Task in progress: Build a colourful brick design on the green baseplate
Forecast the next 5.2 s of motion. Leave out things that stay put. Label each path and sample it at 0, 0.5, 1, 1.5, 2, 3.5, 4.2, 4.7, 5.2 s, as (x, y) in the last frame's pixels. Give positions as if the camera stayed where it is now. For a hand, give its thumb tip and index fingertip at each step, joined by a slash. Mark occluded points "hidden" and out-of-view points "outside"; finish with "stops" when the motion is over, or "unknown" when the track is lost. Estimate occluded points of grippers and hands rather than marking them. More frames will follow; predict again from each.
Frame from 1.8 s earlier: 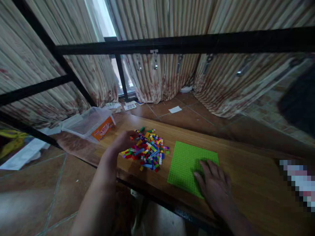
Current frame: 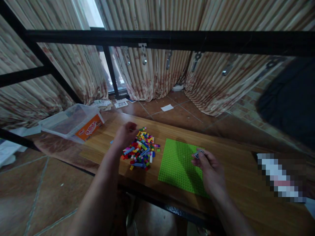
yellow brick: hidden hidden hidden (169, 145) (176, 153) (180, 156) stops
left hand: (140, 131)/(138, 129) (130, 143)/(128, 143) (130, 140)/(129, 140) (170, 148)/(171, 147) (174, 155)/(178, 153) (176, 158)/(181, 155) (178, 157)/(182, 152) (177, 156)/(182, 153) (171, 153)/(179, 150)
right hand: (199, 152)/(197, 150) (197, 152)/(196, 151) (193, 154)/(193, 150) (191, 154)/(191, 151) (194, 157)/(193, 155) (197, 161)/(191, 155) (193, 157)/(188, 156) (186, 162)/(180, 156) (184, 164)/(180, 156)

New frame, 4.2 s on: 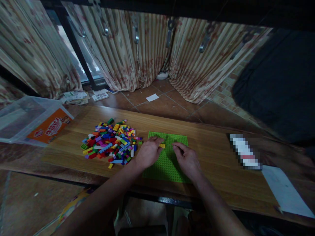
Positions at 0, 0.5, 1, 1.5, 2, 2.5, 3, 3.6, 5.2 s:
left hand: (161, 148)/(165, 143) (160, 147)/(165, 143) (154, 145)/(162, 141) (158, 145)/(162, 147) (159, 146)/(161, 147) (157, 145)/(159, 149) (156, 146)/(159, 150) (157, 145)/(159, 147) unknown
right hand: (175, 146)/(170, 145) (168, 152)/(164, 147) (167, 154)/(163, 147) (166, 155)/(163, 147) (166, 156)/(163, 147) (166, 157)/(164, 147) (165, 159)/(164, 147) (176, 146)/(172, 143) (172, 153)/(172, 152)

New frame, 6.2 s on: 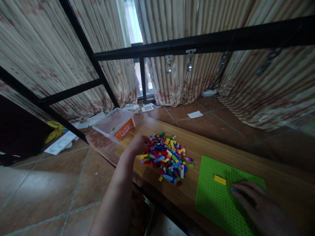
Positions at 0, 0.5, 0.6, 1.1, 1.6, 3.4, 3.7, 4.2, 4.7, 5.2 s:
grey brick: (235, 189) (235, 189) (236, 189) (243, 183) (245, 198) hidden (256, 192) (250, 191) (242, 187) (242, 186)
small purple brick: hidden hidden hidden (183, 147) (238, 185) hidden (244, 182) (237, 183) (231, 180) (231, 179)
left hand: (146, 148)/(151, 145) (153, 147)/(154, 146) (157, 145)/(158, 144) (185, 154)/(185, 150) (235, 189)/(235, 189) (165, 148)/(169, 146) (164, 148)/(168, 147) (166, 143)/(169, 142) (215, 175)/(226, 171) (217, 176)/(226, 166)
right hand: (235, 194)/(231, 190) (235, 192)/(233, 190) (236, 191)/(233, 189) (243, 182)/(237, 174) (242, 181)/(232, 190) unknown

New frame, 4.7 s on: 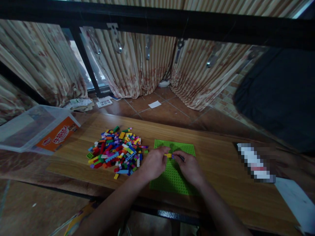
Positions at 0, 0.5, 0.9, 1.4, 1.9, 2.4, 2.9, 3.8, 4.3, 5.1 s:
left hand: (164, 156)/(171, 150) (166, 156)/(172, 146) (166, 155)/(173, 147) (167, 157)/(173, 148) (167, 157)/(174, 148) (168, 158)/(174, 149) (168, 162)/(176, 154) (171, 166)/(177, 157) (160, 153)/(167, 145) (119, 152)/(133, 145)
right hand: (174, 155)/(171, 156) (174, 154)/(171, 156) (174, 154)/(171, 156) (178, 152)/(175, 155) (184, 158)/(178, 146) (182, 160)/(180, 155) (180, 158)/(177, 157) (179, 158)/(177, 157) (186, 155)/(183, 154) (182, 157)/(180, 156)

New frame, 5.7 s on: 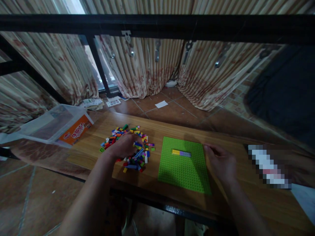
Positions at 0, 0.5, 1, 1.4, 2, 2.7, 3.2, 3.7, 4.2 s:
dark blue brick: hidden (169, 152) (176, 154) (174, 159) (174, 161) (177, 157) (176, 159) (166, 144) (154, 135)
lime green brick: hidden hidden hidden (177, 162) (177, 162) (180, 158) (179, 159) (178, 161) (160, 160)
left hand: (135, 148)/(143, 146) (171, 157)/(174, 152) (177, 159)/(180, 155) (179, 157)/(177, 158) (179, 157)/(178, 159) (181, 154)/(180, 157) (179, 154)/(178, 157) (168, 142)/(166, 144) (156, 133)/(156, 132)
right hand: (206, 147)/(204, 147) (180, 154)/(177, 149) (178, 157)/(179, 150) (176, 158)/(176, 155) (178, 159)/(178, 155) (184, 154)/(182, 152) (178, 156)/(177, 159) (178, 156)/(178, 158) (162, 156)/(160, 156)

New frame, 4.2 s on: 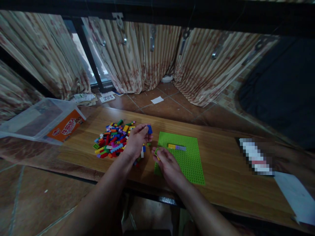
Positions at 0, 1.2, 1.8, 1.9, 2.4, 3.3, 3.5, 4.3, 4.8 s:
dark blue brick: (149, 130) (166, 149) (169, 151) stops
lime green brick: (156, 154) (192, 151) (207, 154) stops
left hand: (151, 127)/(151, 126) (167, 156)/(171, 150) (167, 152)/(170, 150) (166, 151)/(169, 148) (163, 150)/(167, 145) (166, 151)/(169, 145) stops
right hand: (158, 150)/(156, 151) (191, 153)/(190, 151) (206, 154)/(206, 153) (206, 155)/(206, 153) (215, 149)/(213, 149) (171, 155)/(169, 148) (170, 154)/(169, 148) (172, 155)/(171, 149) (174, 155)/(172, 150)

